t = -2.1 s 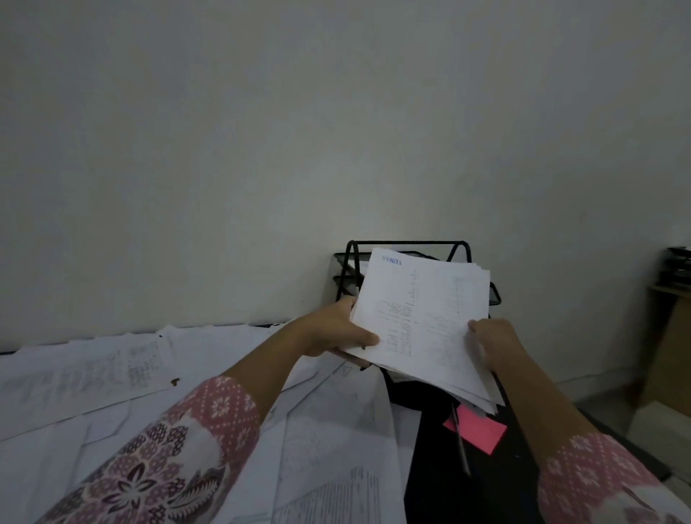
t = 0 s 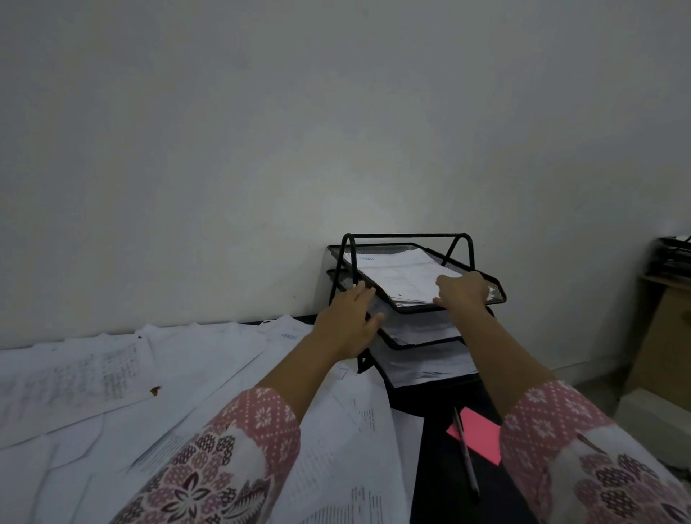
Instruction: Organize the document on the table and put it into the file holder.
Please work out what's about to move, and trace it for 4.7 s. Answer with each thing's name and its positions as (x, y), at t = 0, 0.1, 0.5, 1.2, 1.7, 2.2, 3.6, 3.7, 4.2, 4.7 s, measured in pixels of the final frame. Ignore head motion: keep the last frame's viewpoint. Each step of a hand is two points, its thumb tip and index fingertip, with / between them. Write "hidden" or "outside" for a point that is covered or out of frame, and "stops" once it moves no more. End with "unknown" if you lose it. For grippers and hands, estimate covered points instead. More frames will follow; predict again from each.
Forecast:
paper stack with dense handwriting: (73, 387) (73, 387) (73, 387) (73, 387) (73, 387) (77, 395) (153, 410) (160, 405) (169, 397) (232, 372)
left hand: (381, 312)/(372, 284) (369, 319)/(361, 301) (263, 354)/(257, 328) (64, 444)/(52, 414) (57, 448)/(50, 424) (61, 431)/(56, 415) (56, 406)/(39, 397) (63, 407)/(53, 397) (52, 405)/(60, 400) (80, 416)/(71, 405)

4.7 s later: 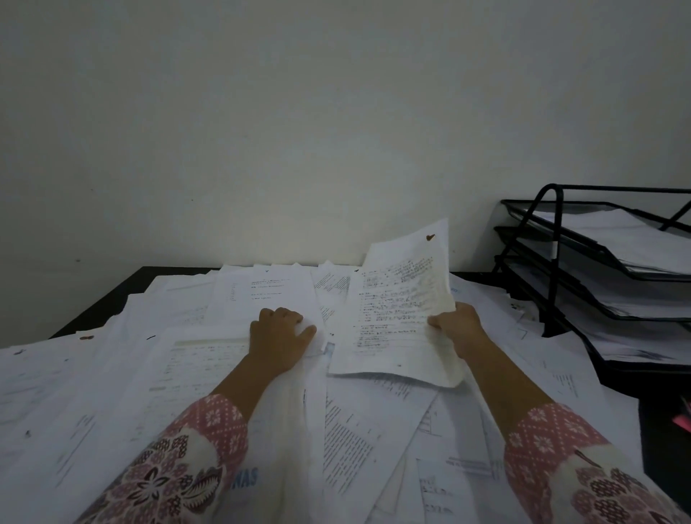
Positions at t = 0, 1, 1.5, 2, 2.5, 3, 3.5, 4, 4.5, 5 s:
paper stack with dense handwriting: (394, 313) (379, 329) (354, 345) (313, 377) (277, 385) (294, 389) (280, 387) (262, 394) (258, 393) (261, 372)
left hand: (311, 322)/(299, 313) (324, 310)/(318, 324) (309, 333)/(289, 317) (200, 361)/(169, 347) (181, 375)/(160, 351) (242, 360)/(223, 341) (213, 354)/(206, 336) (205, 342)/(164, 339) (221, 360)/(186, 337) (214, 336)/(202, 321)
right hand: (429, 320)/(441, 313) (429, 315)/(426, 314) (393, 321)/(405, 324) (359, 353)/(370, 342) (327, 367)/(334, 353) (336, 365)/(348, 349) (323, 379)/(348, 357) (318, 383)/(326, 373) (293, 378)/(309, 368) (304, 349)/(339, 330)

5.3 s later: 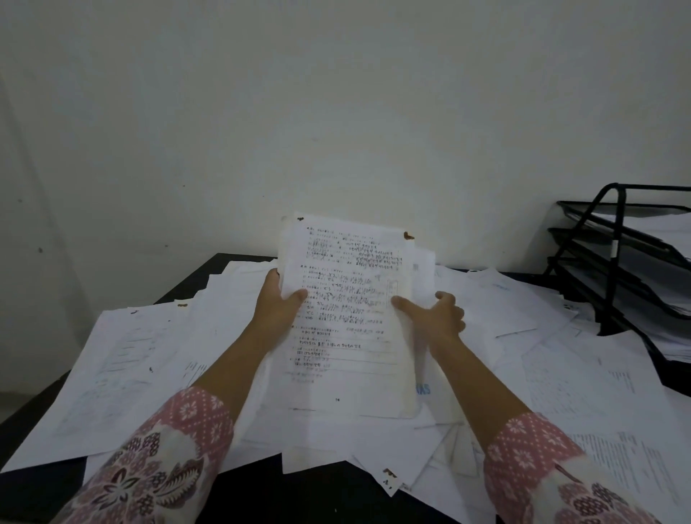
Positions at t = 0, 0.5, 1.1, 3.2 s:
paper stack with dense handwriting: (345, 319) (369, 283) (392, 262) (658, 355)
left hand: (305, 285)/(294, 274) (324, 255)/(313, 248) (356, 225)/(337, 216) (622, 345)/(627, 328)
right hand: (394, 295)/(437, 294) (436, 269)/(434, 260) (452, 231)/(469, 219) outside

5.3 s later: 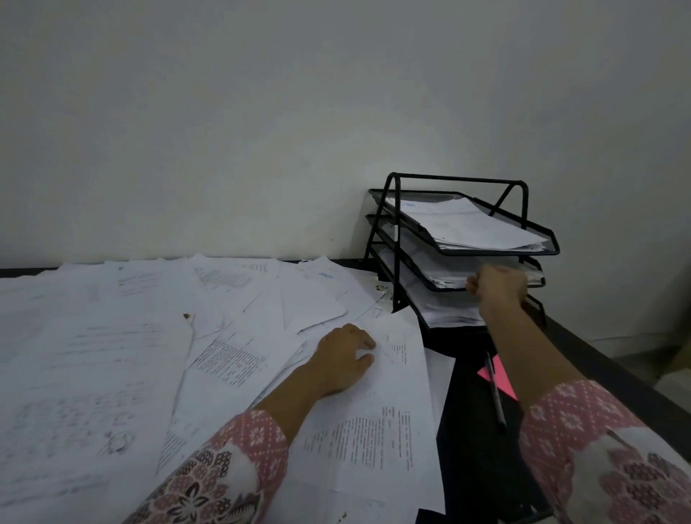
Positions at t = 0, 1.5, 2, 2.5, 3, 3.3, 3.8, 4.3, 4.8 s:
white paper stack with sparse writing: (86, 405) (41, 422) (133, 366) (203, 321) (200, 329) (234, 314) (256, 287) (171, 318) (218, 313)
left hand: (371, 353)/(373, 345) (76, 355)/(29, 328) (112, 314)/(99, 305) (110, 326)/(58, 318) (72, 324)/(71, 325) (30, 315)/(33, 307) (46, 309)/(51, 301) (150, 324)/(141, 305) (147, 300)/(139, 307)
right hand: (481, 274)/(485, 266) (166, 371)/(186, 360) (214, 358)/(236, 342) (259, 332)/(281, 315) (253, 339)/(267, 320) (279, 330)/(291, 317) (311, 307)/(312, 297) (273, 299)/(280, 299) (286, 321)/(294, 311)

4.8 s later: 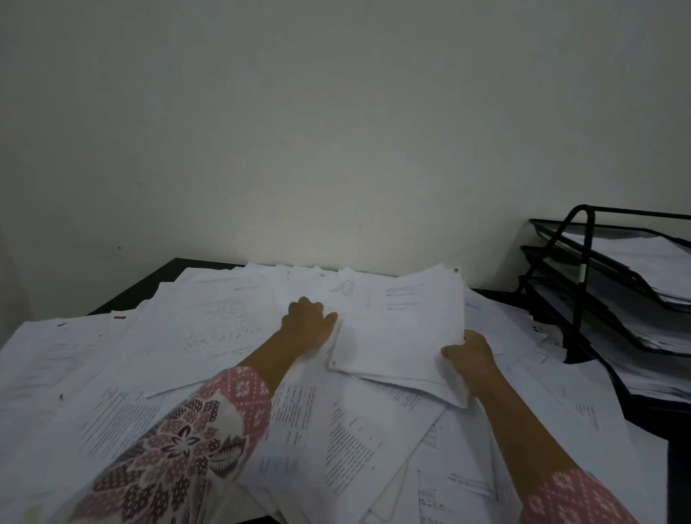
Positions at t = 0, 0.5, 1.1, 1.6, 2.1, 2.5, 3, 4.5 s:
white paper stack with sparse writing: (399, 332) (414, 329) (425, 324) (405, 327) (386, 317) (323, 316) (245, 295) (258, 308)
left hand: (329, 306)/(316, 310) (337, 309)/(300, 299) (341, 307)/(330, 296) (363, 299)/(358, 311) (344, 321)/(333, 300) (267, 331)/(261, 301) (198, 329)/(187, 306) (208, 335)/(195, 311)
right hand: (447, 350)/(452, 340) (456, 340)/(464, 335) (463, 341)/(467, 336) (451, 337)/(458, 330) (432, 328)/(445, 328) (393, 326)/(383, 336) (342, 350)/(358, 339) (370, 405)/(385, 395)

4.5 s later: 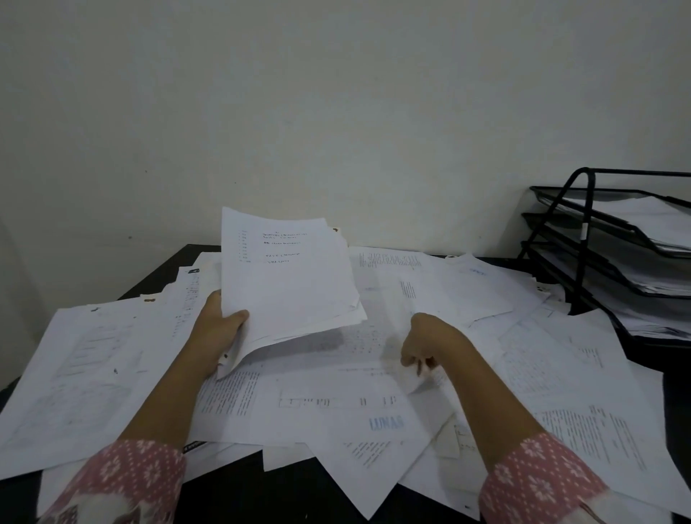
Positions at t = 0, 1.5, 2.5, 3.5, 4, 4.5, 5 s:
white paper stack with sparse writing: (287, 281) (383, 254) (429, 249) (646, 269) outside outside outside
left hand: (244, 307)/(228, 287) (356, 264)/(321, 263) (378, 235)/(369, 222) (581, 264)/(560, 242) (650, 248)/(630, 225) (661, 231)/(636, 221) (656, 236)/(638, 210)
right hand: (401, 360)/(413, 351) (436, 265)/(443, 245) (485, 239)/(488, 232) outside outside outside outside

